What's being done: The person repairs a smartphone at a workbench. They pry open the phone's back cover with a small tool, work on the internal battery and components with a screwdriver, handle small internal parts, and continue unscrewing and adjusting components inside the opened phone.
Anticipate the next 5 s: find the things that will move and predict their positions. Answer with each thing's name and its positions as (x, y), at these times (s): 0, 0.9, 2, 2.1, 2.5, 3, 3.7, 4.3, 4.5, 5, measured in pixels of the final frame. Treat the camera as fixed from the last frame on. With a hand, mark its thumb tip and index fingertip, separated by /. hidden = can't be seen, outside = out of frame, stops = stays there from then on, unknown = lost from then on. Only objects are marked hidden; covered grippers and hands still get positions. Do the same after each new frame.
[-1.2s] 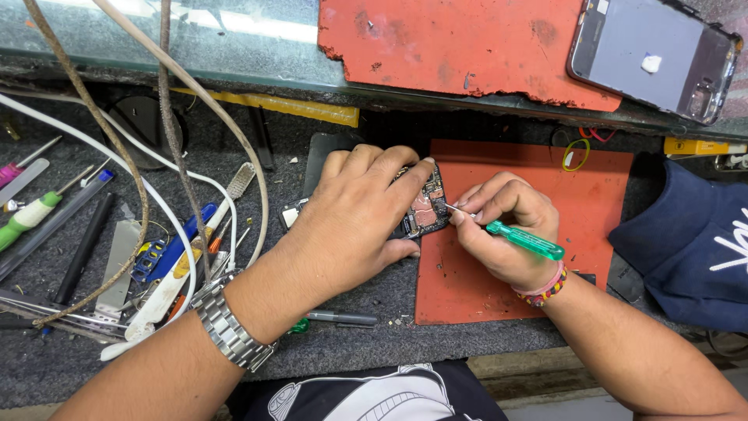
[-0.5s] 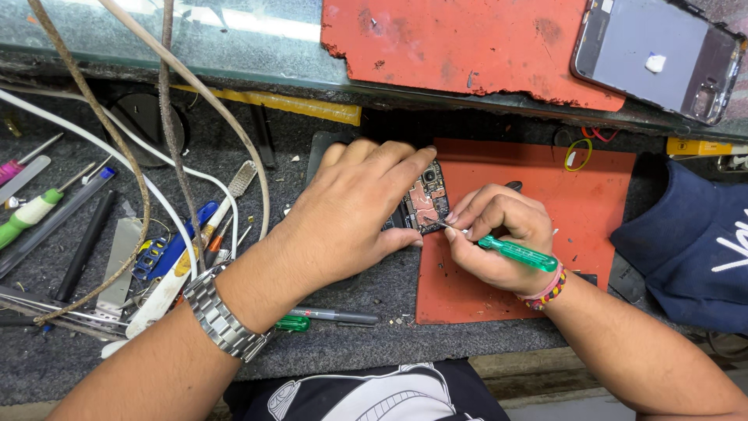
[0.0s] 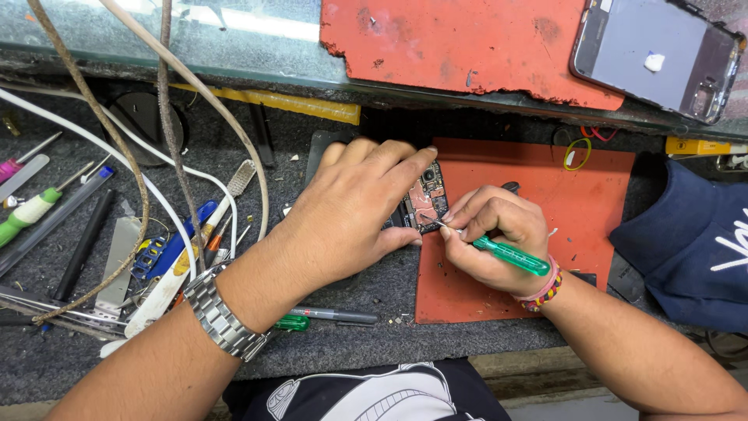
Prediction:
green-handled screwdriver: (489, 244) (485, 245) (489, 242) (487, 242) (485, 237) (480, 237) (469, 231) (468, 244) stops
right hand: (445, 232)/(477, 240) (441, 232)/(471, 240) (445, 231)/(473, 237) (445, 231)/(474, 237) (444, 225)/(471, 231) (438, 222)/(466, 229) (435, 219)/(459, 225) (431, 224)/(457, 232) (427, 226)/(452, 234) (427, 225)/(450, 231)

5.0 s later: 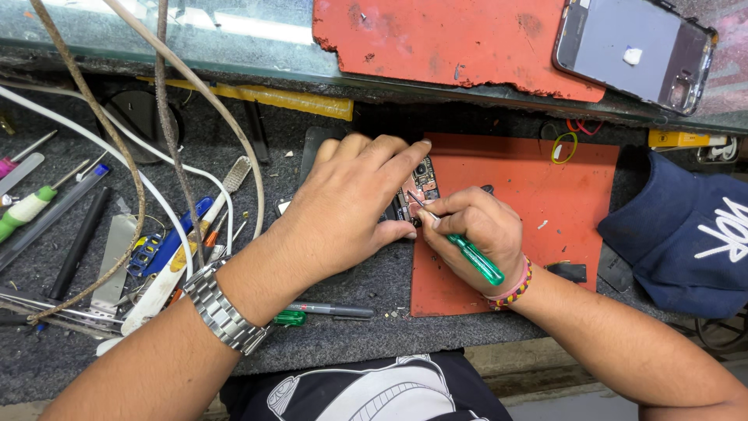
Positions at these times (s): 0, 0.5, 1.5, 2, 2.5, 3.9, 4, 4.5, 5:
green-handled screwdriver: (457, 239) (460, 234) (455, 231) (477, 228) (462, 234) (463, 231) stops
right hand: (421, 221)/(443, 225) (423, 216)/(447, 220) (418, 217)/(442, 219) (441, 215)/(466, 218) (429, 217)/(453, 223) stops

